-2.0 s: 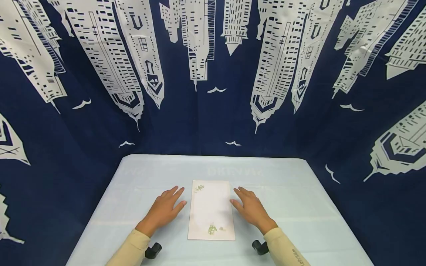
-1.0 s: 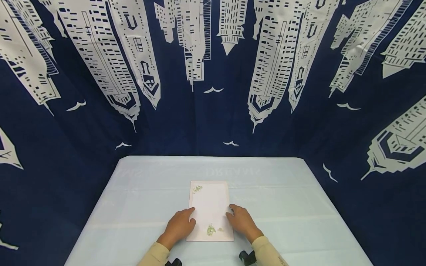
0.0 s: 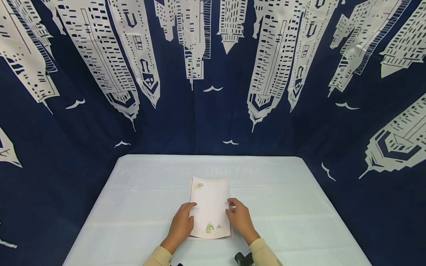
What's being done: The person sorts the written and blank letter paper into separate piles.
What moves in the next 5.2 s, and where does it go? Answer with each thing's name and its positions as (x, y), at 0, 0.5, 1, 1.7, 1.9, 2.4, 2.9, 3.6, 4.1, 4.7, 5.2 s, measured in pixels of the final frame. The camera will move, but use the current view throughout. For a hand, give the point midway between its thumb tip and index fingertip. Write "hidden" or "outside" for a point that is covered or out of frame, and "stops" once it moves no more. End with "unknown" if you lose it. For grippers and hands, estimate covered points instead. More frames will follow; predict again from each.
blank floral letter paper: (210, 208) (196, 200) (167, 202) (163, 209) stops
written floral letter paper: hidden (212, 211) (212, 211) (212, 211) (212, 211) (212, 211) (212, 211) (213, 209) (233, 207) (252, 211) (258, 214)
left hand: (199, 212) (182, 206) (151, 206) (141, 213) (144, 211) (184, 208) (197, 211) (198, 211) (219, 207) (240, 213) (247, 216)
right hand: (231, 206) (219, 202) (190, 202) (186, 210) (195, 208) (230, 208) (231, 210) (236, 209) (257, 205) (277, 210) (284, 215)

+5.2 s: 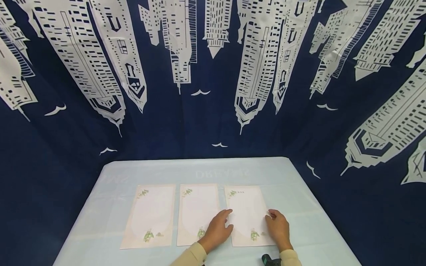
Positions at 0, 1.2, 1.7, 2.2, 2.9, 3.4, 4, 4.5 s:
blank floral letter paper: (199, 214) (199, 214) (199, 212) (180, 207) (149, 212) (150, 213) stops
left hand: (237, 218) (189, 215) (182, 213) (163, 211) (131, 215) (128, 216) (174, 212) (185, 213)
right hand: (273, 214) (221, 213) (224, 210) (205, 205) (175, 209) (179, 211) (216, 209) (225, 212)

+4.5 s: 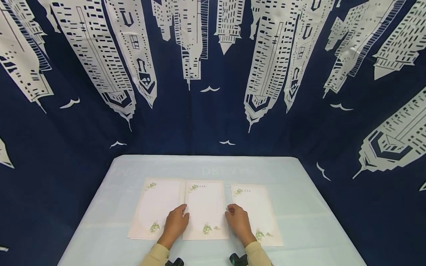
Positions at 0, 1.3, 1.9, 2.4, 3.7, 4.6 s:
written floral letter paper: (206, 209) (215, 207) (245, 207) (257, 214) stops
left hand: (192, 210) (198, 208) (229, 207) (243, 219) (192, 208) (192, 208)
right hand: (231, 210) (239, 207) (272, 210) (284, 216) (230, 212) (232, 209)

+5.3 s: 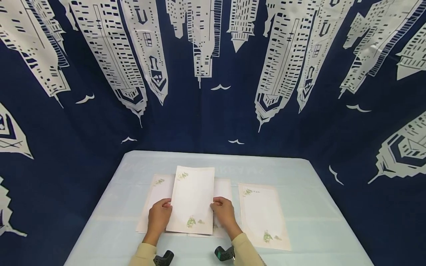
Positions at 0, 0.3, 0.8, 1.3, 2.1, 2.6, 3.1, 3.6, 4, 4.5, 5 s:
blank floral letter paper: (192, 200) (174, 201) (167, 203) stops
written floral letter paper: (220, 205) (220, 205) (220, 205) (220, 205) (220, 205) (220, 205) (214, 209) (216, 206) (228, 205) (250, 207) (261, 212)
left hand: (175, 203) (156, 205) (147, 207) (169, 205) (203, 210) (204, 211) (198, 209) (200, 206) (212, 204) (235, 205) (246, 211)
right hand: (216, 203) (199, 201) (191, 204) (203, 204) (238, 210) (236, 213) (237, 210) (241, 209) (253, 208) (277, 210) (288, 216)

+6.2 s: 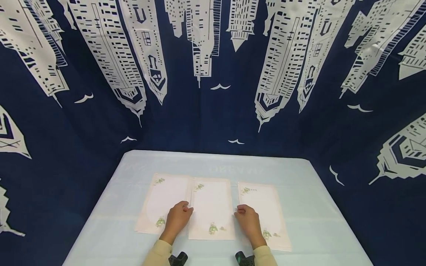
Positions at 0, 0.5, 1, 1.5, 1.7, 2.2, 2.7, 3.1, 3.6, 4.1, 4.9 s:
blank floral letter paper: (212, 208) (212, 208) (215, 208) (210, 211) (204, 209) (179, 204) (167, 205) stops
left hand: (195, 206) (198, 209) (198, 208) (193, 208) (187, 208) (161, 203) (149, 205) (146, 205) (177, 204) (197, 206) (196, 208)
right hand: (241, 211) (235, 212) (237, 211) (234, 211) (228, 209) (203, 204) (190, 207) (192, 206) (219, 205) (237, 210) (237, 213)

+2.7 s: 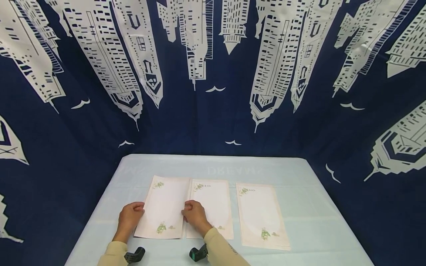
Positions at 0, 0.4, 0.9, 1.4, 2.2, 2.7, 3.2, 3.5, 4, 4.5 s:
written floral letter paper: (210, 208) (210, 208) (210, 208) (210, 208) (212, 210) (223, 209) (246, 208) (252, 213) (261, 214) (260, 214)
left hand: (147, 208) (145, 208) (175, 206) (194, 207) (194, 209) (205, 211) (229, 209) (236, 213) (243, 214) (235, 207)
right hand: (188, 208) (190, 208) (217, 206) (234, 210) (235, 213) (248, 211) (274, 211) (279, 213) (289, 219) (282, 213)

